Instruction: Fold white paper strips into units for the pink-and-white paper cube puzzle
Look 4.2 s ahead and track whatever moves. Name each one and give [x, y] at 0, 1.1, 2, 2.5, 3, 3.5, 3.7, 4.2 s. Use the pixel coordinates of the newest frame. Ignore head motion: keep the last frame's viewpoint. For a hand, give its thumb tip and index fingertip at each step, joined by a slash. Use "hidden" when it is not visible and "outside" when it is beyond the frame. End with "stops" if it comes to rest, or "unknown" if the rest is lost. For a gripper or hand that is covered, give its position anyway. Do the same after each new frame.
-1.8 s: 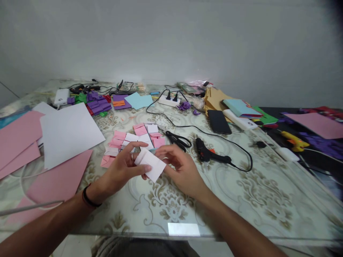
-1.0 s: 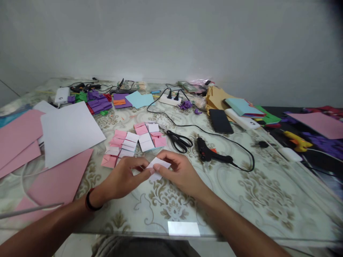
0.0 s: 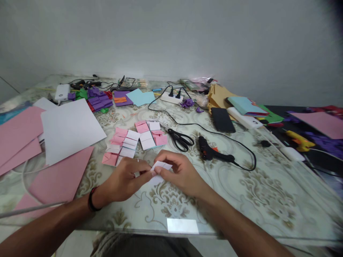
small white folded paper: [159, 172] [152, 173] [150, 166] [154, 169] [151, 165] [153, 168] [154, 168] [163, 155]
left hand: [155, 171]/[140, 182] [149, 168]/[140, 175] [149, 160]/[142, 170] [151, 167]/[153, 170] [150, 162]/[150, 167] [151, 166]/[150, 167] [151, 168]/[151, 169] [146, 148]/[147, 152]
right hand: [154, 167]/[156, 170] [153, 169]/[161, 173] [161, 158]/[162, 157] [159, 169]/[159, 169] [159, 166]/[161, 166] [155, 167]/[153, 166] [154, 170]/[153, 170] [165, 153]/[165, 152]

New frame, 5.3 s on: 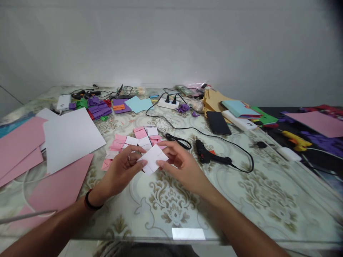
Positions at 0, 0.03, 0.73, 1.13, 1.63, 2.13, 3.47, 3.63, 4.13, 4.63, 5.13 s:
small white folded paper: [153, 159] [153, 159] [151, 163] [154, 164] [153, 165] [151, 164] [155, 167] [154, 168] [154, 171] [152, 173] [154, 167]
left hand: [147, 161]/[144, 154] [147, 161]/[145, 155] [146, 161]/[142, 158] [140, 162]/[146, 161] [141, 164]/[144, 157] [140, 162]/[139, 158] [148, 171]/[157, 168] [147, 171]/[156, 168] [148, 171]/[154, 170] [149, 170]/[151, 165] [149, 166]/[149, 173]
right hand: [158, 162]/[155, 147] [158, 162]/[155, 146] [157, 162]/[155, 159] [163, 164]/[154, 164] [153, 165]/[156, 159] [152, 165]/[154, 163] [158, 166]/[156, 169] [158, 166]/[154, 170] [156, 168]/[153, 169] [159, 167]/[159, 170] [156, 162]/[156, 166]

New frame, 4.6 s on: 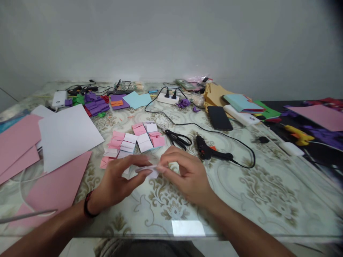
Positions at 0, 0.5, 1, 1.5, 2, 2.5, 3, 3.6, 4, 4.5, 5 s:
small white folded paper: [151, 171] [153, 165] [152, 170] [152, 175] [153, 169] [152, 173] [148, 175] [151, 166] [151, 173] [150, 176] [150, 178]
left hand: [148, 167]/[150, 163] [147, 164]/[148, 171] [147, 164]/[148, 174] [148, 168]/[148, 176] [143, 163]/[142, 177] [151, 172]/[152, 171] [145, 175]/[142, 180] [147, 168]/[148, 166] [147, 173]/[150, 175] [146, 177]/[149, 177] [143, 177]/[147, 179]
right hand: [158, 165]/[158, 168] [155, 159]/[156, 163] [155, 162]/[159, 170] [152, 167]/[154, 174] [156, 161]/[160, 166] [153, 167]/[154, 170] [158, 176]/[159, 179] [154, 166]/[157, 168] [150, 174]/[152, 177] [149, 177]/[151, 180] [151, 178]/[155, 182]

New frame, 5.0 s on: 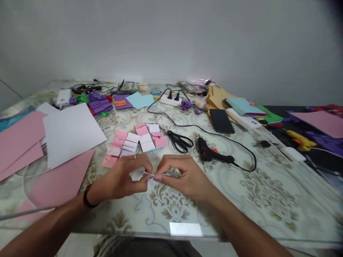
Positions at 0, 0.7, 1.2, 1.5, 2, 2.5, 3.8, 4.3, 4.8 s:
small white folded paper: [152, 176] [163, 166] [153, 166] [150, 165] [149, 163] [150, 173] [152, 165] [151, 160] [151, 160]
left hand: [146, 176]/[150, 177] [142, 167]/[143, 169] [153, 168]/[157, 158] [156, 175]/[156, 162] [146, 167]/[151, 159] [151, 169]/[147, 166] [152, 167]/[151, 156] [147, 159]/[146, 152] [147, 158]/[144, 152]
right hand: [153, 177]/[157, 180] [165, 165]/[168, 167] [161, 165]/[158, 170] [161, 165]/[155, 172] [163, 164]/[156, 171] [160, 169]/[156, 173] [159, 162]/[151, 153] [157, 159]/[150, 152] [156, 162]/[152, 150]

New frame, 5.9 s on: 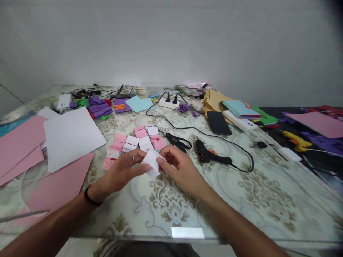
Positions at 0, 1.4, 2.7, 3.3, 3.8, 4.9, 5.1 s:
left hand: [151, 165]/[153, 164] [146, 165]/[148, 163] [145, 165]/[142, 166] [144, 163]/[142, 164] [141, 161]/[143, 164] [144, 170]/[148, 174] [145, 175]/[151, 174]
right hand: [157, 158]/[161, 161] [164, 161]/[154, 161] [157, 165]/[161, 165] [160, 164]/[162, 163] [162, 163]/[162, 164] [159, 166]/[159, 164] [159, 167]/[157, 169]

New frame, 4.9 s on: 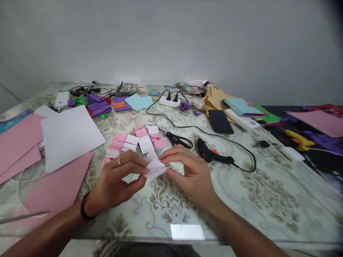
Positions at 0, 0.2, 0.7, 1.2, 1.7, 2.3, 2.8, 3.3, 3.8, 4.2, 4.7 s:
small white folded paper: [155, 166] [153, 171] [153, 176] [154, 170] [155, 164] [159, 157] [154, 160] [155, 172] [155, 167] stops
left hand: [144, 171]/[149, 176] [145, 176]/[151, 175] [148, 182]/[157, 177] [148, 176]/[143, 177] [149, 166]/[138, 175] [149, 165]/[146, 170] [148, 166]/[149, 169] [146, 176]/[151, 179] [147, 167]/[152, 171] [150, 168]/[145, 174] [152, 168]/[137, 174]
right hand: [160, 167]/[160, 165] [159, 168]/[158, 170] [160, 175]/[158, 176] [157, 175]/[160, 176] [156, 165]/[157, 171] [158, 162]/[157, 163] [158, 163]/[158, 165] [158, 175]/[158, 179] [156, 171]/[157, 164] [155, 169]/[158, 172] [153, 168]/[156, 174]

